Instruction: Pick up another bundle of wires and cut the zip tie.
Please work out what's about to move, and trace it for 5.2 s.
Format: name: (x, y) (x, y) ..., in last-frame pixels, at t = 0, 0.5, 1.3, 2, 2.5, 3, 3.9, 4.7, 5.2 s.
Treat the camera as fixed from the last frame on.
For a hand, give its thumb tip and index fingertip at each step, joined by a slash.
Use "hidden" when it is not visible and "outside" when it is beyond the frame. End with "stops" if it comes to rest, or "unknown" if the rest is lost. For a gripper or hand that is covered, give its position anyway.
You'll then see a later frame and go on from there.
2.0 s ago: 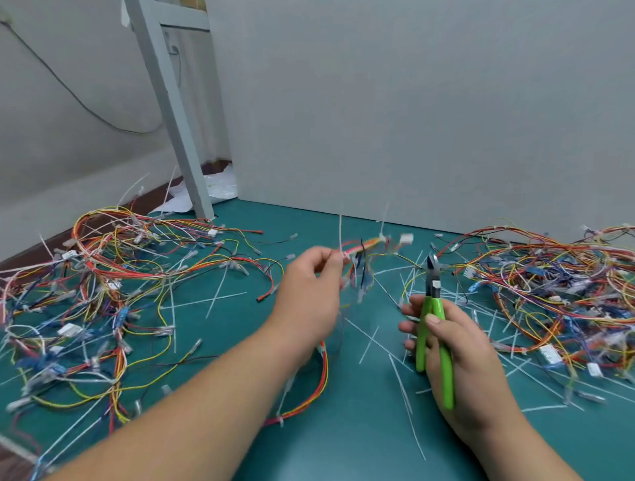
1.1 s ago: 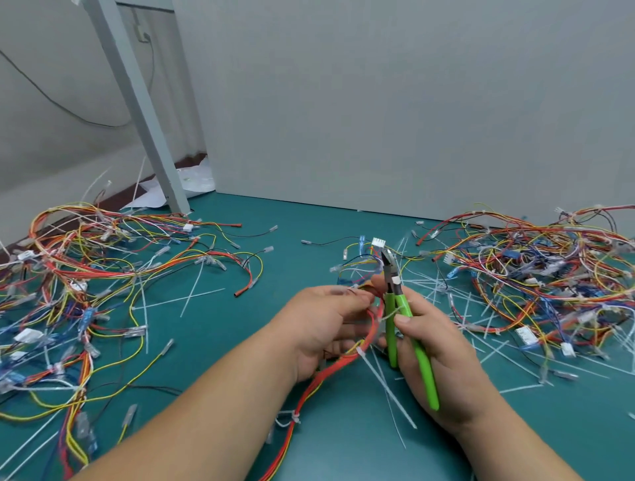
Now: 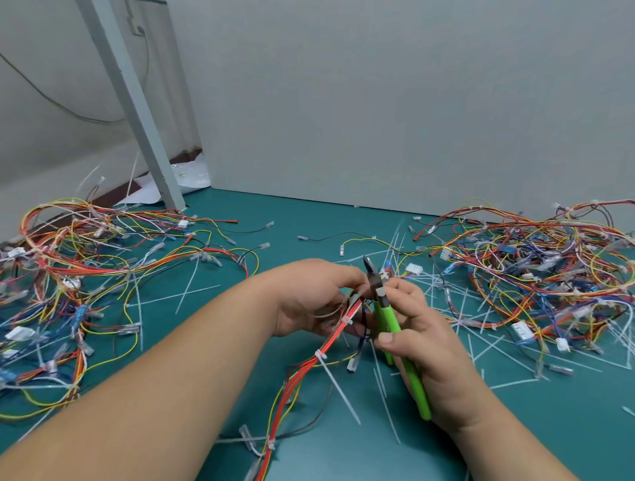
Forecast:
green-handled wire cutters: (388, 315) (429, 280) (372, 297) (385, 292) (383, 289) (384, 292) stops
multicolored wire bundle with zip ties: (319, 355) (301, 333) (336, 362) (349, 364) (347, 361) (351, 362) stops
left hand: (365, 288)/(373, 300) (332, 248)/(345, 261) (336, 275)/(332, 275) (361, 273)/(357, 269) (361, 272)/(356, 266) (365, 273)/(361, 267) (364, 278)/(367, 266) (363, 277)/(362, 266) (364, 274)/(360, 268)
right hand: (381, 343)/(359, 295) (430, 281)/(404, 251) (357, 320)/(374, 284) (368, 320)/(390, 279) (368, 320)/(392, 279) (369, 321)/(389, 280) (372, 320)/(385, 284) (366, 316)/(374, 296) (371, 310)/(378, 296)

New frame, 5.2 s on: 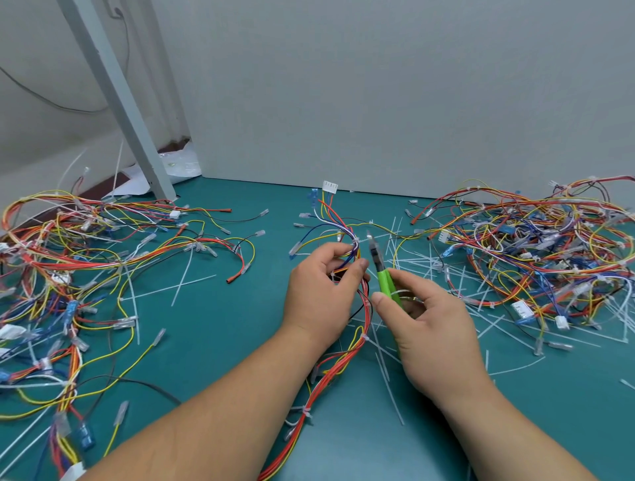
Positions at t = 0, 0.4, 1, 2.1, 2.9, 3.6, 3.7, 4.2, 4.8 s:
green-handled wire cutters: (385, 280) (444, 260) (424, 265) (364, 300) (360, 300) (361, 300) (361, 300) (361, 302) (405, 271)
multicolored wire bundle with zip ties: (355, 347) (352, 339) (328, 327) (317, 330) stops
left hand: (363, 259)/(359, 253) (357, 253)/(353, 250) (324, 254)/(318, 235) (313, 249)/(306, 234) (310, 249)/(302, 233) stops
right hand: (372, 294)/(378, 280) (443, 265)/(436, 250) (415, 277)/(416, 248) (357, 328)/(360, 298) (358, 332)/(361, 301) (357, 329)/(357, 297) (358, 330)/(357, 299) (357, 327)/(356, 303) (401, 289)/(375, 278)

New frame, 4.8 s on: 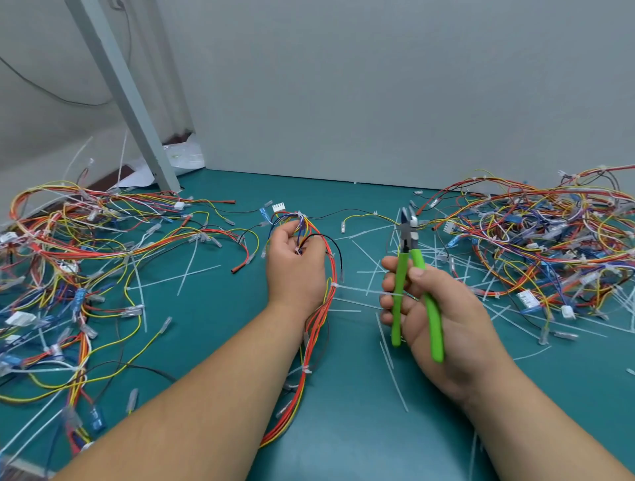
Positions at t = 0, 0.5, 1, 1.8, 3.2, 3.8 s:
green-handled wire cutters: (410, 260) (427, 259) (430, 254) (371, 287) (372, 285) (370, 293)
multicolored wire bundle with zip ties: (320, 315) (333, 306) (362, 286) (334, 254) (351, 255) (354, 257)
left hand: (315, 239)/(305, 222) (346, 224)/(322, 213) (365, 295)/(345, 313) (335, 260)/(336, 267) (349, 263)/(351, 271) (354, 265)/(357, 267)
right hand: (405, 277)/(379, 267) (422, 265)/(397, 263) (425, 259)/(402, 253) (379, 284)/(342, 305) (366, 294)/(347, 298) (358, 298)/(343, 294)

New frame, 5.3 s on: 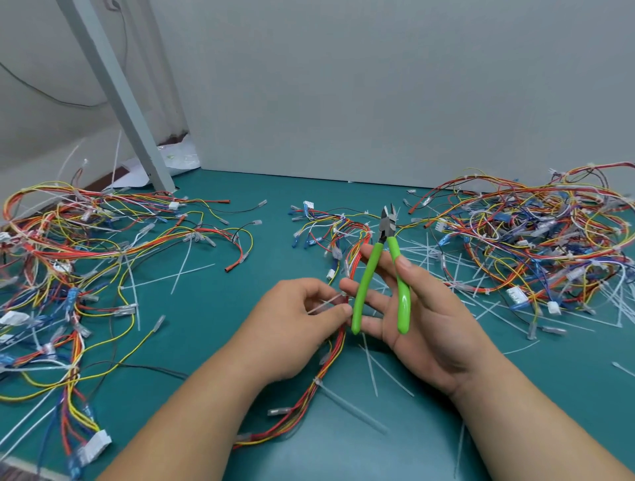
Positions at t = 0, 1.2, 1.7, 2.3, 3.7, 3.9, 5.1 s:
green-handled wire cutters: (386, 250) (353, 272) (355, 275) (358, 277) (381, 251) (378, 253) (418, 236)
multicolored wire bundle with zip ties: (347, 288) (320, 253) (321, 260) (322, 263) (350, 260) (350, 262) (324, 240)
left hand: (352, 307)/(345, 309) (311, 268)/(316, 260) (315, 271)/(322, 261) (313, 273)/(323, 263) (340, 280)/(350, 265) (352, 287)/(364, 276) (311, 268)/(331, 272)
right hand: (384, 265)/(355, 252) (357, 313)/(368, 262) (365, 314)/(370, 265) (374, 315)/(371, 270) (395, 273)/(354, 256) (390, 275)/(354, 256) (426, 250)/(390, 228)

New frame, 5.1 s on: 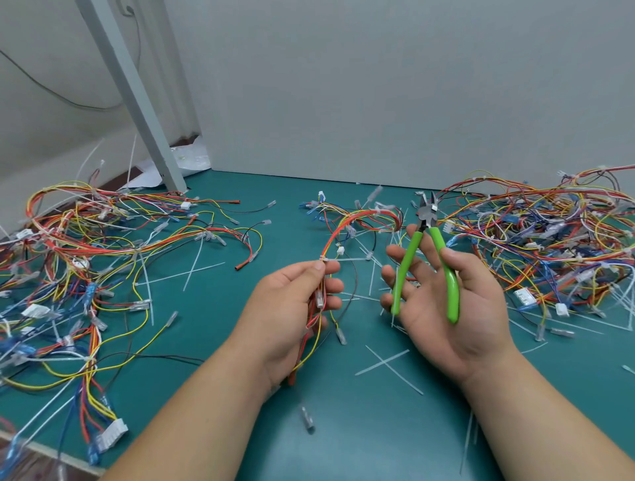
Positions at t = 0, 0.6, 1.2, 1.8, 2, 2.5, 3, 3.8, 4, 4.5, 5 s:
green-handled wire cutters: (426, 236) (355, 289) (349, 295) (350, 302) (354, 294) (348, 295) (351, 293) (349, 297) (349, 299) (352, 297) (375, 268)
multicolored wire bundle with zip ties: (332, 240) (309, 243) (329, 248) (311, 243) (320, 243) (329, 244) (334, 247) (337, 249) (336, 249) (336, 248) (356, 263)
left hand: (320, 266)/(340, 271) (302, 263)/(304, 260) (318, 266)/(326, 266) (300, 261)/(305, 264) (309, 261)/(314, 263) (318, 262)/(322, 261) (322, 264)/(326, 263) (329, 268)/(329, 266) (333, 268)/(331, 266) (330, 268)/(331, 264) (345, 278)/(360, 265)
right hand: (434, 250)/(398, 228) (377, 291)/(328, 307) (362, 290)/(327, 310) (360, 308)/(334, 316) (357, 303)/(341, 310) (368, 284)/(324, 310) (368, 287)/(330, 309) (354, 300)/(329, 313) (349, 304)/(329, 314) (345, 302)/(333, 307) (381, 276)/(353, 267)

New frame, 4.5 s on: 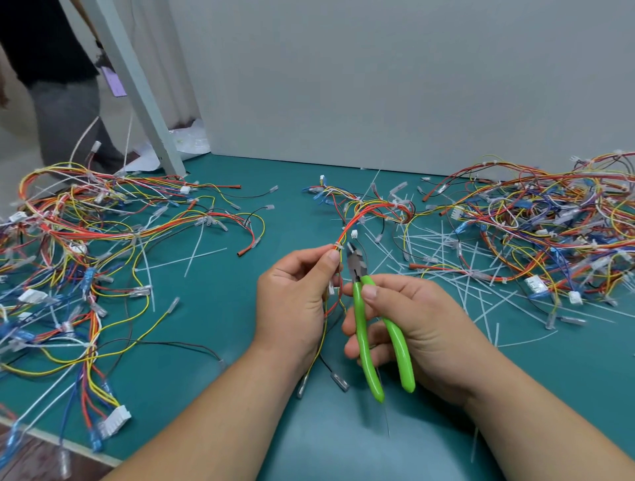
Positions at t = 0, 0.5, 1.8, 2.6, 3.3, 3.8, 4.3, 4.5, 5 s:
green-handled wire cutters: (362, 283) (386, 253) (377, 282) (434, 237) (423, 242) (402, 253) (444, 235) (433, 233) (433, 231)
multicolored wire bundle with zip ties: (343, 233) (365, 248) (342, 293) (292, 222) (366, 278) (349, 271) (335, 293) (369, 263) (366, 297)
left hand: (337, 254)/(338, 250) (353, 264)/(369, 250) (313, 241)/(335, 273) (284, 230)/(303, 225) (352, 281)/(361, 294) (352, 212)/(377, 244) (345, 247)/(356, 237) (355, 271)/(364, 270) (297, 216)/(319, 239)
right hand: (355, 288)/(341, 294) (392, 262)/(362, 253) (398, 286)/(346, 285) (453, 232)/(399, 235) (438, 234)/(379, 239) (418, 264)/(369, 248) (446, 224)/(408, 213) (425, 249)/(393, 221) (429, 255)/(389, 223)

